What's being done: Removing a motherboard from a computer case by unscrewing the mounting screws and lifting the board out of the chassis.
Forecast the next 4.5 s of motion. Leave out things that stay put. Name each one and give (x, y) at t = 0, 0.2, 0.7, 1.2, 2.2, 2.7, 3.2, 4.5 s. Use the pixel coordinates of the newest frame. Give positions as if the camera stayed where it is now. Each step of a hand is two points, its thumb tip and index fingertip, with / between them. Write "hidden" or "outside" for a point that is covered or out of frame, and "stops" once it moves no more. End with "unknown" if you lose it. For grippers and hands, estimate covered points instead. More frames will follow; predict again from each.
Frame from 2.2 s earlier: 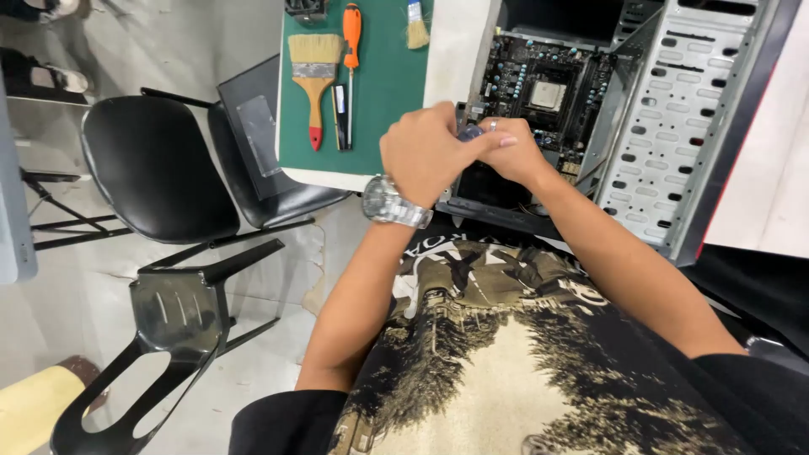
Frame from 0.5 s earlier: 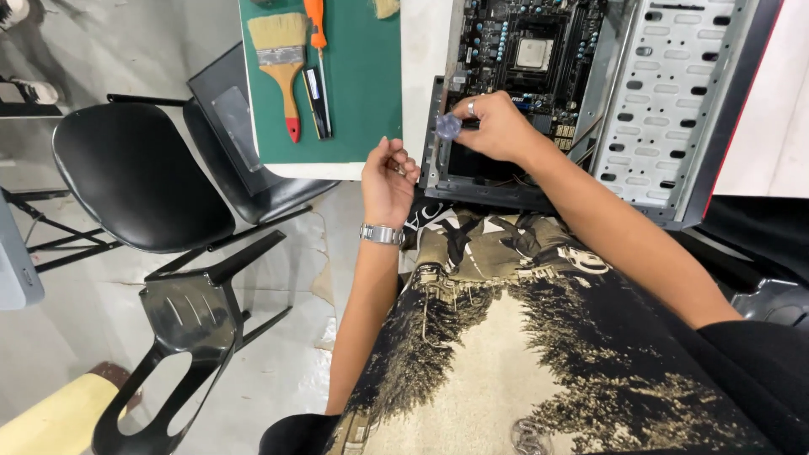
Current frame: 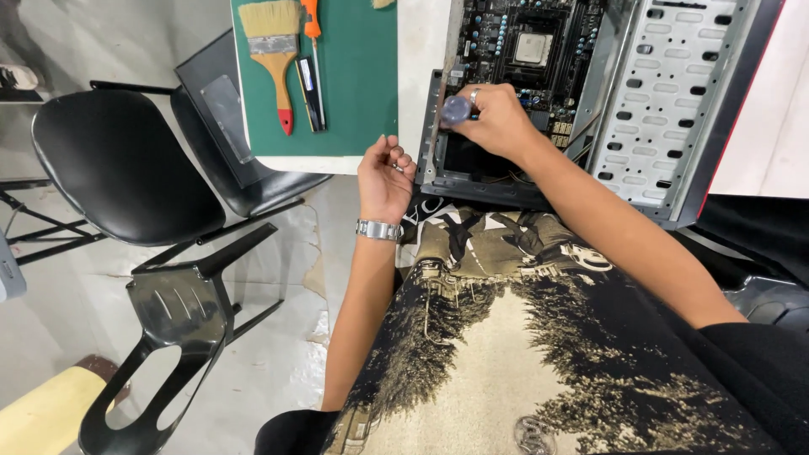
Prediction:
screwdriver with clear and black handle: (458, 111) (459, 111) (455, 122) (451, 103) (465, 96) (463, 91) (480, 94) (477, 93)
left hand: (383, 138)/(394, 139) (383, 138)/(395, 139) (385, 137)/(392, 142) (385, 137)/(392, 143) (387, 135)/(395, 141) (384, 134)/(396, 138) (384, 134)/(398, 136) (346, 136)/(403, 124)
right hand: (440, 123)/(447, 117) (446, 126)/(446, 119) (439, 126)/(442, 120) (445, 122)/(448, 113) (441, 121)/(454, 113) (443, 122)/(442, 91) (467, 117)/(454, 88) (451, 113)/(465, 100)

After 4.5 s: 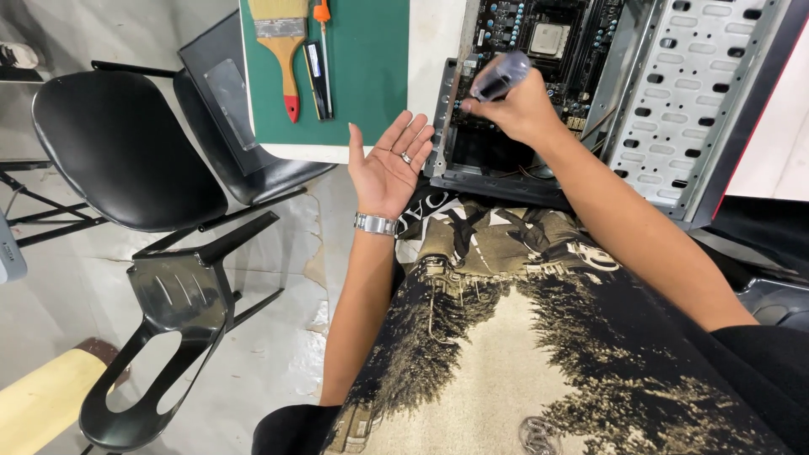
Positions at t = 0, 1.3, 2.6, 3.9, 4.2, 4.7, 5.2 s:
screwdriver with clear and black handle: (489, 85) (491, 82) (480, 71) (486, 83) stops
left hand: (353, 125)/(411, 114) (376, 123)/(414, 118) (382, 125)/(413, 119) stops
right hand: (462, 104)/(476, 91) (462, 104)/(468, 90) (467, 92)/(463, 93) (464, 101)/(465, 75) (460, 109)/(464, 92) (467, 108)/(466, 78) (460, 108)/(464, 89)

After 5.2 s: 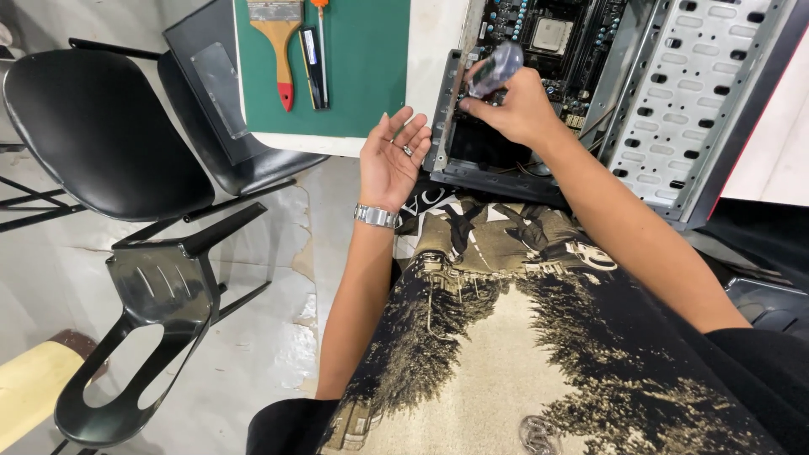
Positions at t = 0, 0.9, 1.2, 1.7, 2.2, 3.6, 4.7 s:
screwdriver with clear and black handle: (487, 78) (481, 76) (478, 77) (482, 76) (488, 72) (497, 71) (503, 87)
right hand: (462, 102)/(466, 82) (466, 98)/(459, 93) (456, 99)/(458, 80) (461, 99)/(468, 93) (464, 92)/(468, 86) (479, 95)/(468, 60) (474, 99)/(472, 89)

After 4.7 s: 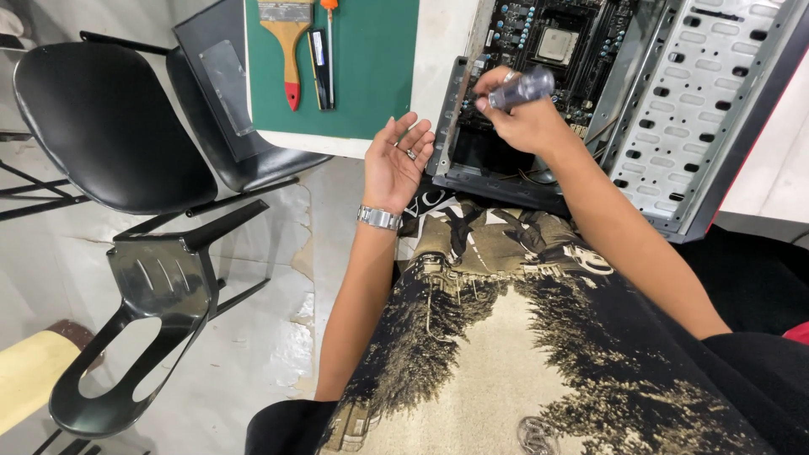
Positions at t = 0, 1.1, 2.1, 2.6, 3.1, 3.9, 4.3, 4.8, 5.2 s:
screwdriver with clear and black handle: (508, 95) (511, 89) (483, 93) (480, 91) (486, 95) (487, 100) (486, 85) (475, 100) (471, 103)
left hand: (393, 121)/(415, 116) (394, 121)/(416, 117) (397, 118)/(418, 115) (396, 118)/(417, 115) (491, 98)/(510, 59) (534, 92)/(478, 94) (519, 90)/(469, 84) (519, 107)/(492, 83) (499, 117)/(468, 93)
right hand: (479, 106)/(478, 95) (476, 100)/(484, 99) (467, 107)/(463, 104) (466, 108)/(461, 104) (479, 107)/(472, 98) (464, 125)/(485, 114) (482, 123)/(507, 45) (469, 141)/(490, 62) (464, 138)/(470, 81)

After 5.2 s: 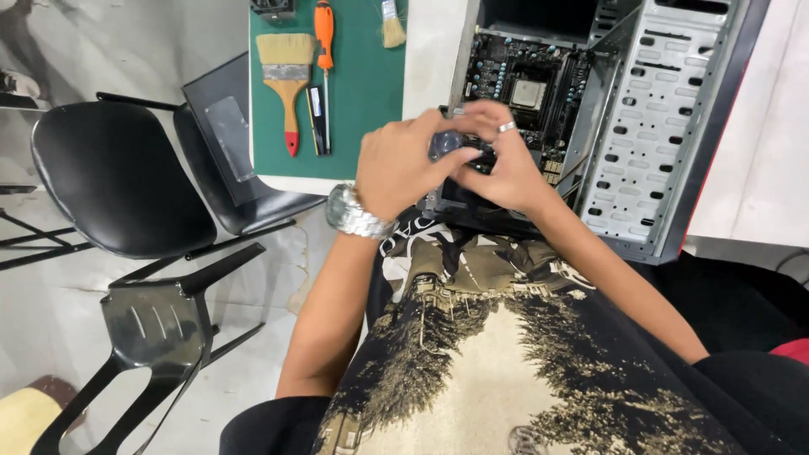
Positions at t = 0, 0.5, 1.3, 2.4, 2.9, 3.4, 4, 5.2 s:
screwdriver with clear and black handle: (445, 144) (450, 144) (489, 124) (588, 111) (405, 96) (390, 118) (405, 114) (345, 139)
left hand: (469, 155)/(442, 136) (487, 154)/(429, 146) (444, 112)/(419, 147) (390, 171)/(398, 167) (395, 152)/(399, 169) (387, 164)/(401, 185) (396, 162)/(412, 185) (350, 192)/(365, 212)
right hand: (442, 175)/(444, 126) (449, 172)/(456, 113) (465, 143)/(478, 117) (564, 104)/(577, 92) (512, 112)/(504, 122) (523, 136)/(502, 172) (506, 158)/(498, 173) (467, 157)/(472, 160)

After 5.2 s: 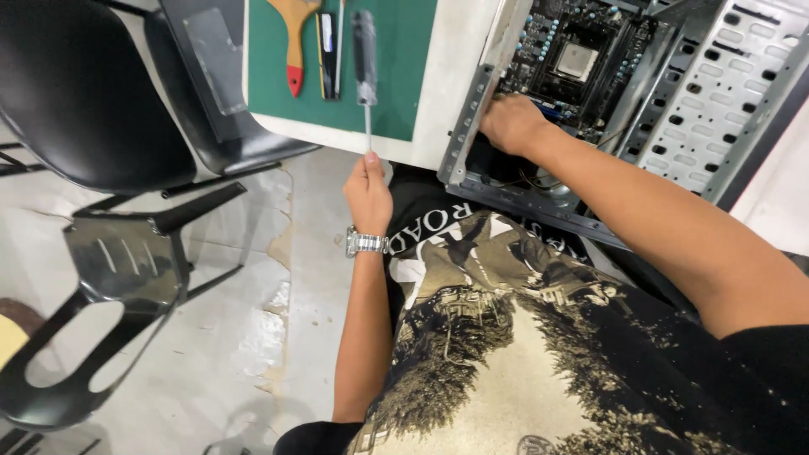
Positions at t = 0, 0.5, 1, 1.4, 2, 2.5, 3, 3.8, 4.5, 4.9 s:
screwdriver with clear and black handle: (367, 91) (406, 55) (422, 49) (412, 48) stops
left hand: (367, 154)/(380, 178) (396, 111)/(393, 129) (400, 100)/(386, 106) (363, 47)/(390, 71) (395, 59)/(396, 67) outside outside (536, 106)/(555, 73) (503, 82)/(499, 87) (519, 76)/(517, 81)
right hand: (490, 125)/(495, 129) (496, 137)/(500, 140) (504, 129)/(508, 127) (447, 108)/(447, 104) (476, 141)/(484, 125) (516, 165)/(513, 173) (510, 164)/(514, 165) (540, 97)/(560, 89) (546, 110)/(554, 81) (557, 111)/(561, 79)

